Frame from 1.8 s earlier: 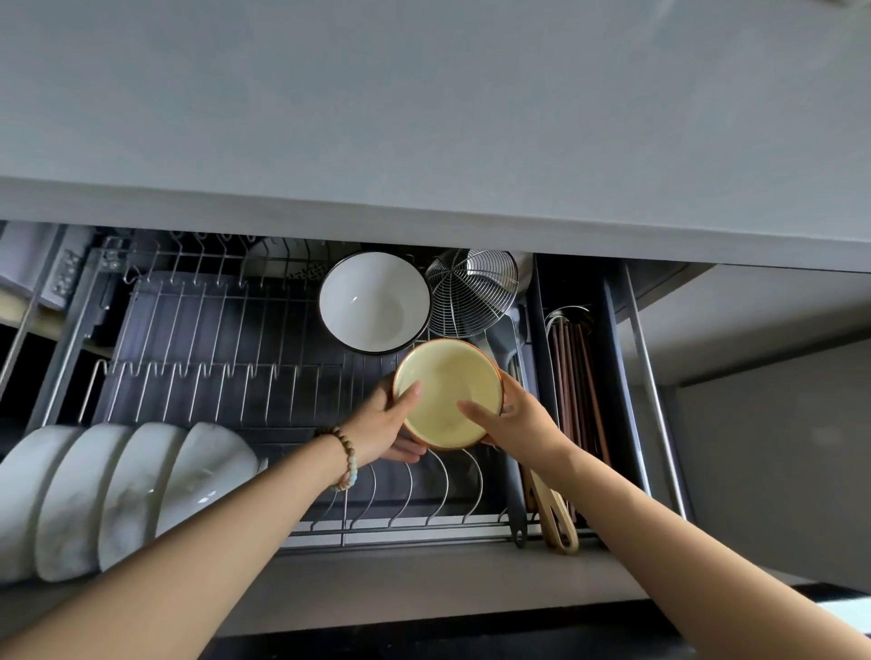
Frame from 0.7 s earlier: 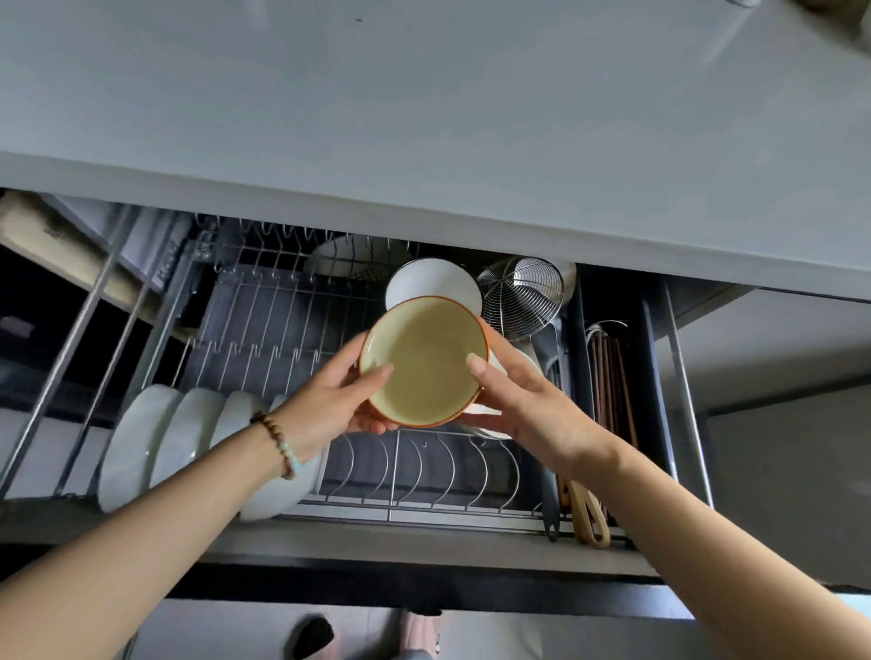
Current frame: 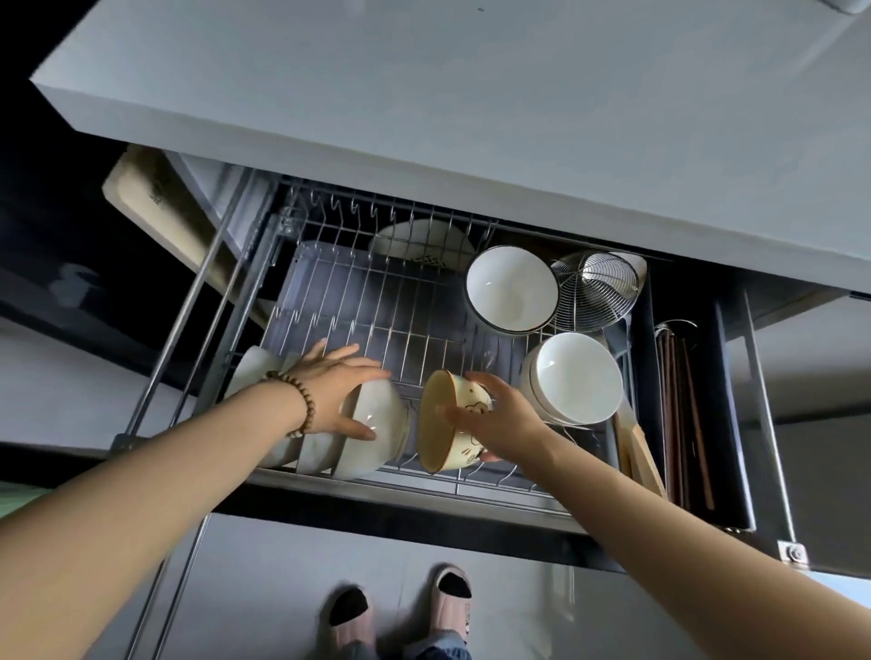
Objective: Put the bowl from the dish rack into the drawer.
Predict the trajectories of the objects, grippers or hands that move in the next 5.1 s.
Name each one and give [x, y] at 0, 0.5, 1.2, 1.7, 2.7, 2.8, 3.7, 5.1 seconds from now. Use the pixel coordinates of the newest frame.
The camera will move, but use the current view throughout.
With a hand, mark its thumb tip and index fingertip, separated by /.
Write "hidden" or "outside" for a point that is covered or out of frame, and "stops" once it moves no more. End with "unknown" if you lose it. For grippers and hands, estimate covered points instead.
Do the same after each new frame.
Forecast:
yellow bowl with bear print: [450, 422] [419, 426] [402, 427] [405, 428] stops
small white bowl: [577, 378] [577, 378] [577, 378] [577, 378] [577, 378] [577, 378] [588, 356] [452, 433]
left hand: [383, 435]/[395, 370] [372, 433]/[385, 365] [374, 433]/[387, 365] [379, 438]/[394, 367] [485, 373]/[468, 338] [518, 359]/[497, 335] [553, 347]/[548, 343] [403, 452]/[418, 378]
right hand: [441, 404]/[462, 370] [403, 410]/[430, 378] [388, 405]/[409, 386] [401, 440]/[416, 390] [561, 355]/[562, 325] [598, 362]/[607, 330] [611, 389]/[610, 345] [432, 413]/[463, 383]

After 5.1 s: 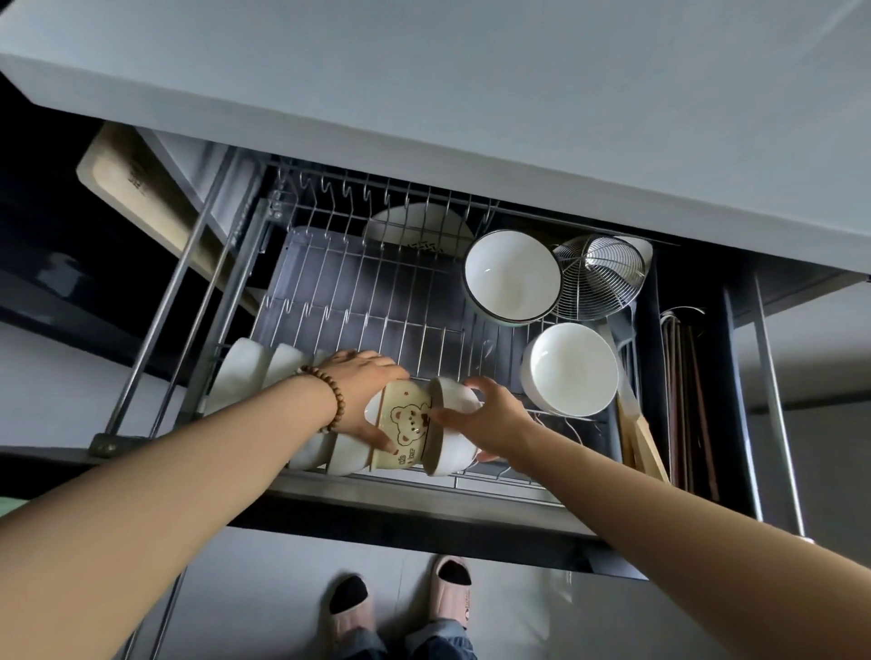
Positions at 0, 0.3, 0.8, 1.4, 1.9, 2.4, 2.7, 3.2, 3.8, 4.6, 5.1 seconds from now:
small white bowl: [450, 427] [442, 429] [430, 428] [443, 442] stops
small white bowl: [572, 369] [572, 369] [572, 369] [572, 369] [572, 369] [579, 353] [573, 347] [543, 435] [516, 441] [505, 443] [505, 443]
small white bowl: hidden hidden hidden hidden hidden [626, 383] [626, 383] [626, 383] [626, 383] [626, 383] [599, 364]
left hand: [400, 448]/[415, 369] [401, 448]/[416, 371] [400, 446]/[414, 372] [423, 428]/[413, 366] [545, 360]/[510, 336] [547, 358]/[540, 330] [527, 367]/[521, 329] [482, 401]/[469, 367] [461, 432]/[457, 384] [491, 409]/[472, 364] [541, 361]/[516, 367]
right hand: [430, 407]/[461, 375] [417, 409]/[449, 379] [414, 407]/[439, 383] [481, 397]/[475, 390] [600, 384]/[611, 362] [600, 388]/[612, 351] [618, 357]/[602, 316] [539, 428]/[546, 381] [500, 428]/[522, 390] [540, 404]/[538, 402] [584, 385]/[596, 372]

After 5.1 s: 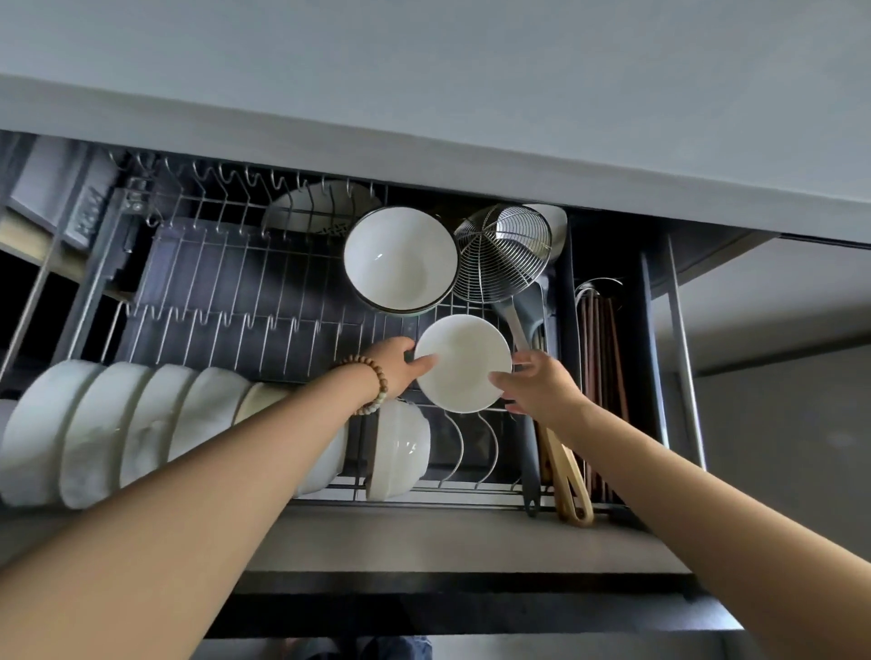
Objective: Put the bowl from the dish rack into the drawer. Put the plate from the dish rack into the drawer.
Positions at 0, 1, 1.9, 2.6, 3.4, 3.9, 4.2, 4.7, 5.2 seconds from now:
small white bowl: [463, 363] [514, 413] [437, 459] [435, 455] [480, 573] hidden hidden hidden hidden
left hand: [437, 354]/[417, 361] [441, 416]/[432, 369] [403, 472]/[410, 384] [404, 470]/[410, 384] [621, 308]/[581, 234] outside outside outside outside
right hand: [488, 376]/[507, 358] [517, 403]/[525, 357] [419, 441]/[446, 396] [420, 440]/[449, 404] outside unknown

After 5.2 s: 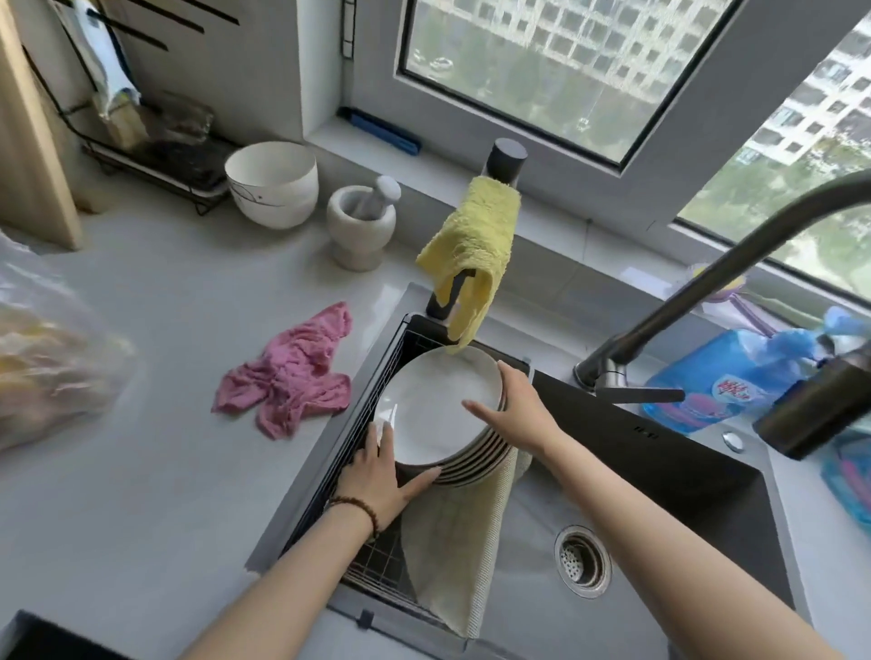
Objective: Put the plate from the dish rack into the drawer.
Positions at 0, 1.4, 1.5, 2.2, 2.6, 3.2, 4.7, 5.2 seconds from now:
white plate: [438, 406] [440, 402] [440, 399] [436, 481] outside hidden hidden hidden
left hand: [437, 464]/[387, 414] [424, 403]/[377, 412] [430, 405]/[376, 410] [393, 482]/[329, 452] outside unknown
right hand: [462, 400]/[495, 356] [460, 362]/[483, 342] [458, 364]/[483, 340] [472, 481]/[508, 413] outside unknown

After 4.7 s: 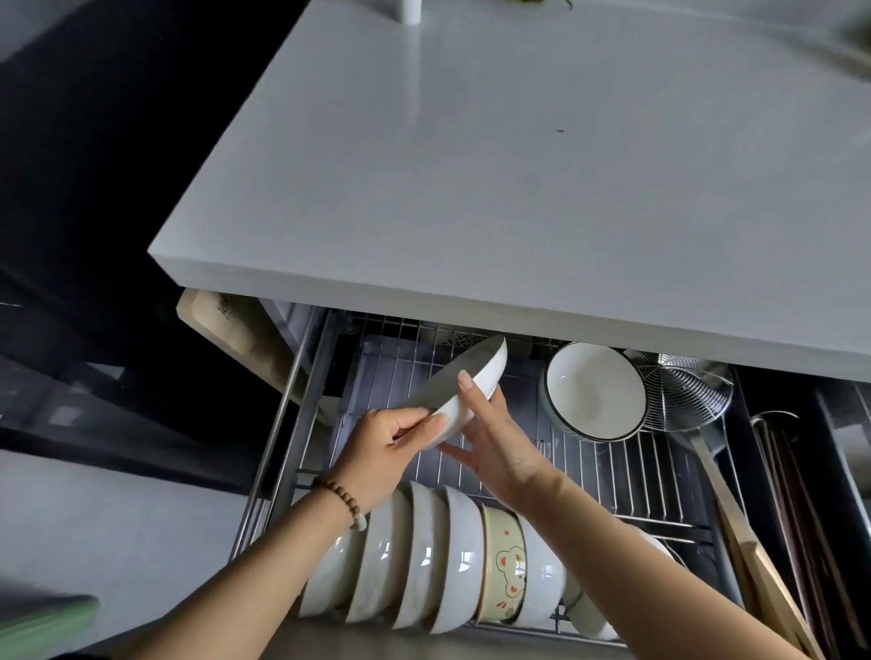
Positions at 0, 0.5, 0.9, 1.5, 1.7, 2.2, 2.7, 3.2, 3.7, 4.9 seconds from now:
white plate: [456, 392] [389, 381] [372, 380] [366, 379] [359, 380] [365, 376] [381, 373] [387, 372] [383, 369] [365, 362]
left hand: [449, 412]/[429, 448] [375, 390]/[393, 384] [357, 381]/[373, 375] [349, 359]/[358, 361] [340, 356]/[349, 357] [346, 359]/[358, 355] [374, 373]/[380, 365] [368, 373]/[380, 367] [367, 365]/[375, 359] unknown
right hand: [451, 387]/[450, 368] [371, 374]/[382, 345] [363, 369]/[367, 337] [376, 357]/[376, 352] [358, 367]/[367, 363] [372, 376]/[379, 354] [377, 351]/[359, 362] [389, 363]/[371, 360] [381, 355]/[368, 352] unknown

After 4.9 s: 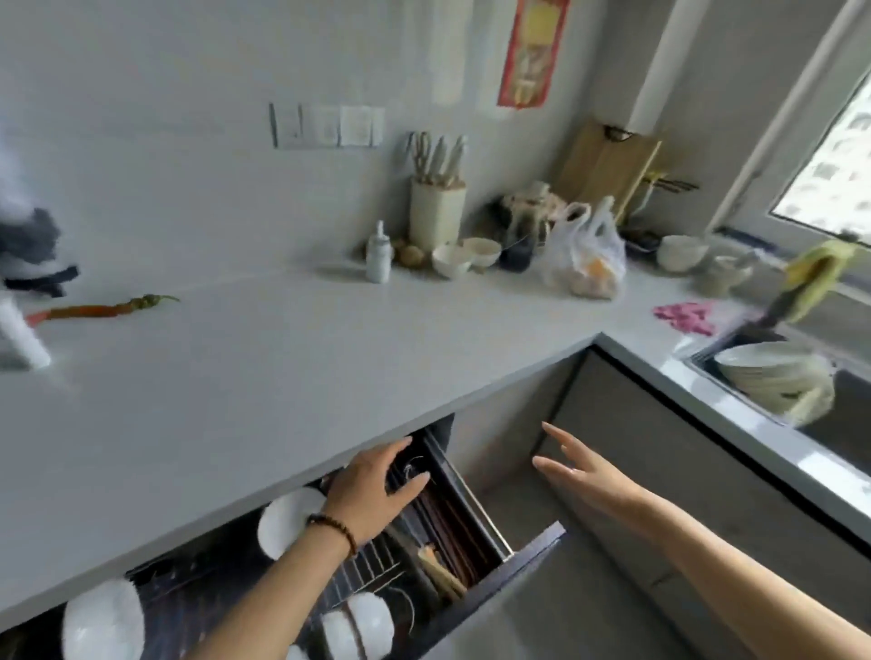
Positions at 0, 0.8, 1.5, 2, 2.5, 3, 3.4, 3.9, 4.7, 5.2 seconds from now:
white plate: [762, 357] [762, 357] [762, 357] [762, 357] [773, 355] [780, 346] [734, 333] [539, 426] [233, 620] [204, 607]
left hand: [433, 472]/[416, 434] [818, 387]/[788, 361] [802, 365]/[790, 362] [801, 361]/[803, 366] [801, 338]/[789, 351] [805, 311]/[799, 322] [774, 294]/[777, 314] [582, 387]/[581, 413] [190, 634]/[214, 630] [159, 612]/[161, 607]
right hand: [529, 459]/[538, 420] outside [809, 375]/[823, 360] [808, 380]/[819, 359] [806, 373]/[820, 360] [798, 339]/[811, 337] [770, 320]/[773, 309] [582, 430]/[563, 382] [218, 645]/[235, 556] [182, 614]/[198, 554]

